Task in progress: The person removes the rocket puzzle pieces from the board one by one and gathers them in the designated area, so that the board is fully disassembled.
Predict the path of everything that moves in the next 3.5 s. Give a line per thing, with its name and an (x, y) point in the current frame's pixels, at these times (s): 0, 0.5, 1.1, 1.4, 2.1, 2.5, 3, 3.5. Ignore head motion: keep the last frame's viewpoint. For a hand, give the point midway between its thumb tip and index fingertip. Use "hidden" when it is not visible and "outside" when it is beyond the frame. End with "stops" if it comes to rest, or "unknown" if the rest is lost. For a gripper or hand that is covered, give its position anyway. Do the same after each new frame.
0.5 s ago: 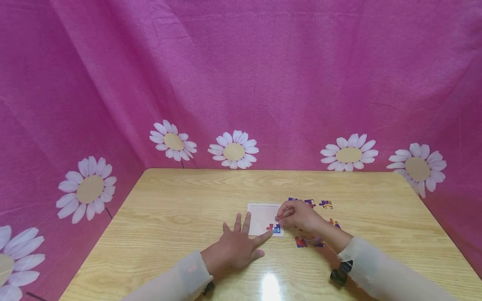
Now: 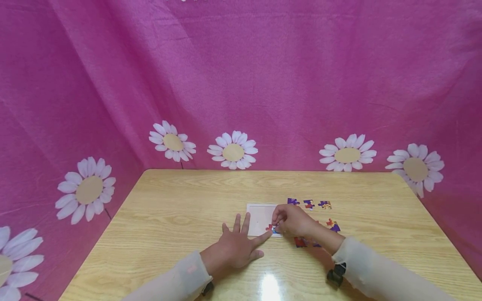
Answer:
red and blue puzzle piece: (273, 228) (274, 229) (274, 228) (279, 228) (305, 229) (321, 234) (334, 243) (336, 244)
right hand: (277, 223) (277, 220) (277, 219) (281, 218) (307, 218) (321, 223) (334, 232) (336, 232)

